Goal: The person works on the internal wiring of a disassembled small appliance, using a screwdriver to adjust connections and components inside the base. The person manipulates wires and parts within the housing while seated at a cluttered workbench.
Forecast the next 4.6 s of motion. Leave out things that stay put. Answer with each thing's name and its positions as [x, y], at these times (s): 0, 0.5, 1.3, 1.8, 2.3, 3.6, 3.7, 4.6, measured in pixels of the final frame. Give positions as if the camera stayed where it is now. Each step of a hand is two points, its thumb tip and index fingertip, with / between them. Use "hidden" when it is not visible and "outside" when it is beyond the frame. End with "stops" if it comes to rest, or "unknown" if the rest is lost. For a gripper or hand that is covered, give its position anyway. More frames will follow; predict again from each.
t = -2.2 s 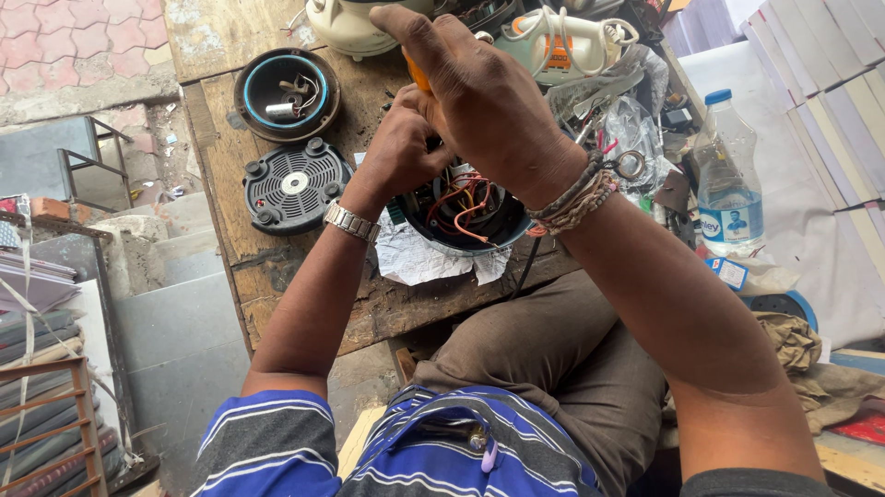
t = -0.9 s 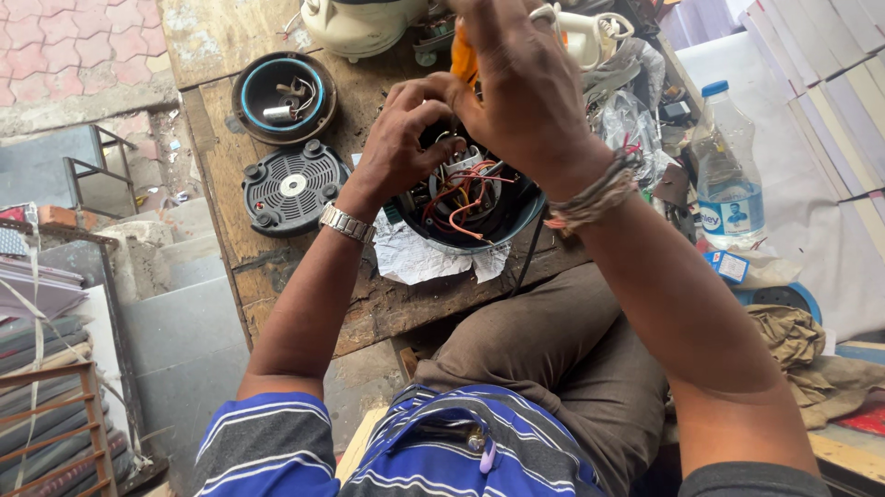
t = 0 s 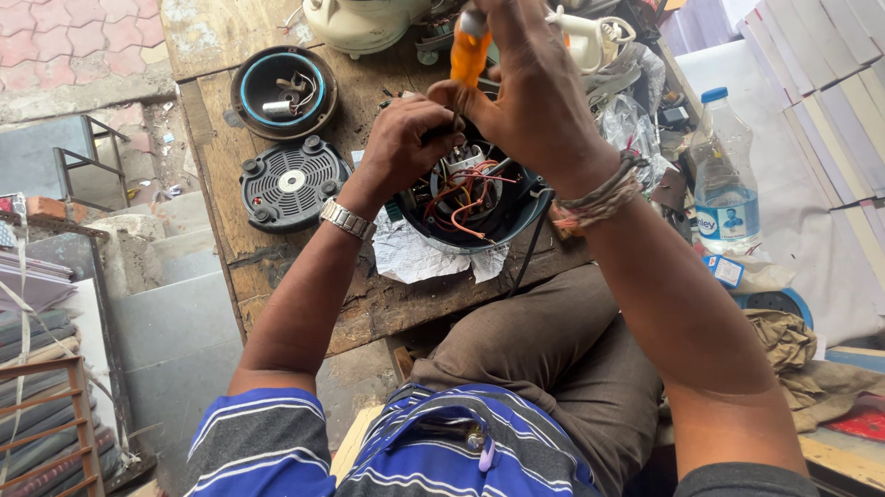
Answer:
orange-handled screwdriver: [466, 66] [468, 61] [472, 72] [489, 73] [632, 157] [531, 246] [521, 255] [480, 290]
dark green mixer motor housing: [470, 177] [472, 176] [468, 176] [470, 174] [489, 169] [480, 171] stops
left hand: [463, 140]/[455, 126] [463, 137]/[461, 126] [446, 120]/[446, 80] [424, 231]/[423, 133] [457, 248]/[420, 152] [415, 186]/[405, 140] stops
right hand: [444, 87]/outside [449, 80]/outside [437, 87]/outside [462, 80]/[492, 1] [634, 168]/[749, 127] [523, 258]/[587, 244] [511, 266]/[567, 256] [464, 325]/[485, 310]

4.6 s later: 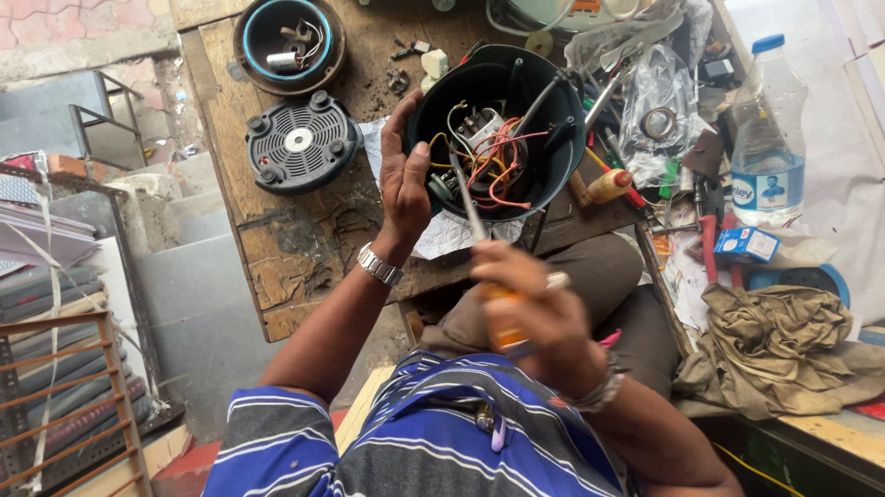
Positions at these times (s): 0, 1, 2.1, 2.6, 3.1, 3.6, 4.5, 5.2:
orange-handled screwdriver: [491, 276] [564, 221] [575, 217] [569, 223] [448, 278] [579, 231] [449, 285] [558, 230]
right hand: [473, 312]/[495, 300] [562, 234]/[632, 213] [584, 226]/[658, 205] [553, 244]/[615, 231] [414, 316]/[406, 301] [595, 245]/[667, 235] [424, 307]/[414, 343] [555, 244]/[619, 232]

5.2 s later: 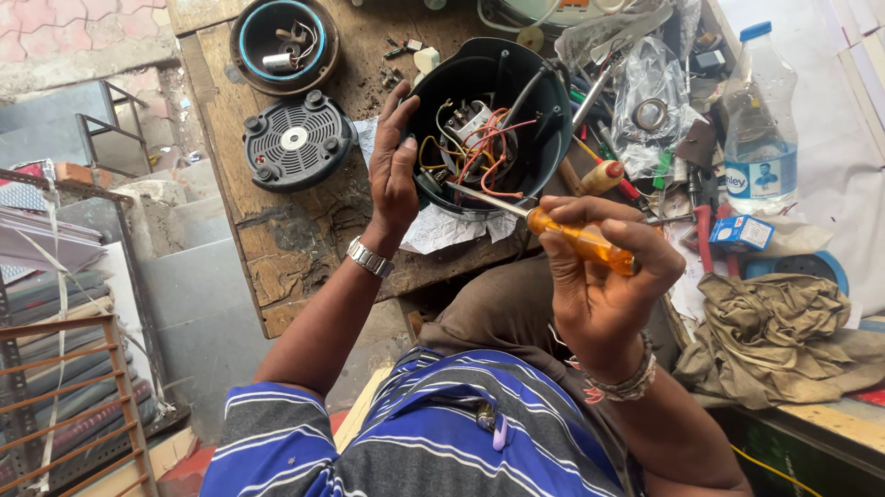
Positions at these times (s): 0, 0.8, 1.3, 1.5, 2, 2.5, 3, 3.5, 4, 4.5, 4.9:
orange-handled screwdriver: [548, 225] [473, 268] [571, 228] [558, 228] [469, 289] [508, 287] [600, 307] [667, 313] [685, 311] stops
bunch of red and yellow wires: [483, 149] [483, 149] [483, 149] [483, 149] [483, 149] [483, 149] [483, 149] [514, 166] [477, 151] [459, 156] [456, 123]
left hand: [408, 146]/[416, 100] [417, 156]/[422, 109] [416, 151]/[414, 101] [416, 151]/[421, 105] [413, 153]/[417, 103] [417, 158]/[413, 109] [460, 169]/[451, 121] [492, 182]/[500, 148] [465, 135]/[467, 125] [468, 137]/[464, 126] [457, 79]/[453, 77]
right hand: [546, 239]/[608, 225] [463, 300]/[455, 286] [579, 243]/[650, 233] [567, 241]/[635, 230] [445, 308]/[449, 348] [502, 322]/[534, 323] [609, 333]/[681, 333] [679, 332]/[754, 355] [696, 324]/[766, 351] stops

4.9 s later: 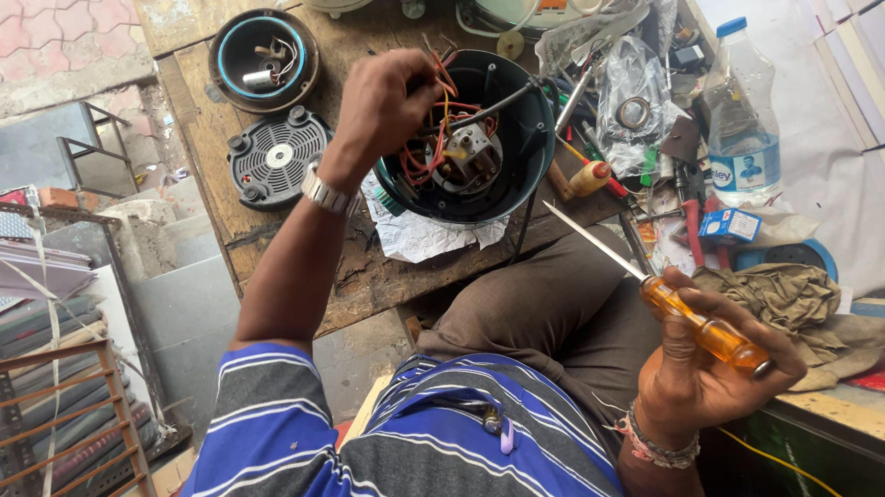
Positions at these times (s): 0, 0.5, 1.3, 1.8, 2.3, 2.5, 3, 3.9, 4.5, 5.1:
orange-handled screwdriver: [661, 295] [665, 295] [622, 193] [627, 214] [623, 223] [619, 223] [611, 222] [554, 145] hidden hidden
dark green mixer motor housing: [467, 138] [467, 138] [493, 151] [537, 180] [534, 166] [531, 164] [529, 165] [470, 138] [464, 150] [470, 148]
bunch of red and yellow wires: [431, 127] [420, 139] [439, 148] stops
left hand: [433, 86]/[429, 84] [380, 74]/[381, 76] [436, 202]/[400, 130] [464, 206]/[455, 141] [456, 196]/[447, 131] [452, 197]/[442, 130] [452, 200]/[440, 134] [413, 173]/[387, 116] [394, 154]/[380, 109] [393, 152]/[382, 106]
right hand: [678, 309]/[746, 328] [682, 309]/[755, 328] [612, 205]/[677, 167] [620, 220]/[680, 191] [610, 226]/[664, 204] [607, 225]/[659, 205] [598, 221]/[649, 202] [565, 110]/[549, 103] [514, 120]/[505, 149] [578, 106]/[565, 127]

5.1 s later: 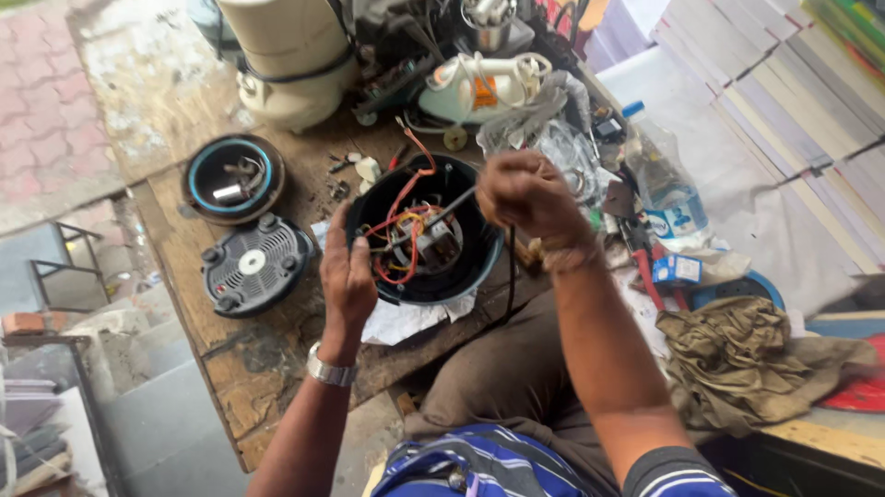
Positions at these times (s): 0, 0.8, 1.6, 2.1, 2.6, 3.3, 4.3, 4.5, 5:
left hand: [357, 238]/[344, 199] [351, 239]/[337, 198] [351, 234]/[337, 193] [465, 266]/[447, 228] [491, 252]/[487, 224] [490, 259]/[480, 234] [481, 247]/[479, 234] [487, 248]/[479, 236] [491, 241]/[484, 231]
right hand: [510, 186]/[504, 203] [477, 189]/[469, 198] [452, 228]/[456, 239] [457, 203]/[480, 223] [479, 182]/[482, 195] [473, 215]/[490, 228] [478, 186]/[484, 203] [482, 231]/[486, 237] [473, 236]/[490, 239]

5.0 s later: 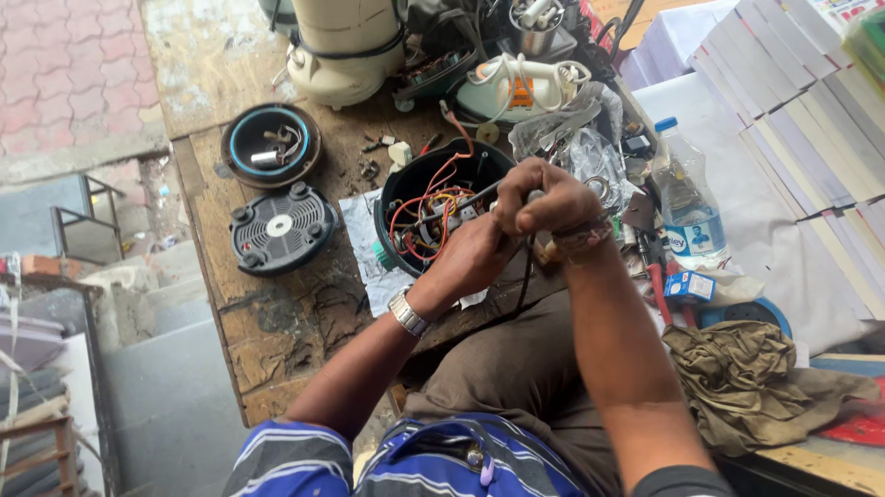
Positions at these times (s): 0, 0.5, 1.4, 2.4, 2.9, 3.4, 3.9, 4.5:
orange-handled screwdriver: [536, 202] [532, 214] [525, 207] [536, 206] [523, 213] [527, 212] [523, 217] [516, 212]
left hand: [520, 234]/[513, 225] [525, 249]/[515, 226] [525, 250]/[510, 220] [527, 251]/[510, 216] stops
right hand: [510, 217]/[524, 224] [526, 225]/[521, 207] [533, 211]/[524, 193] [530, 194]/[553, 177] [520, 209]/[517, 184] [522, 221]/[513, 188] [519, 212]/[540, 186] [507, 222]/[496, 184]

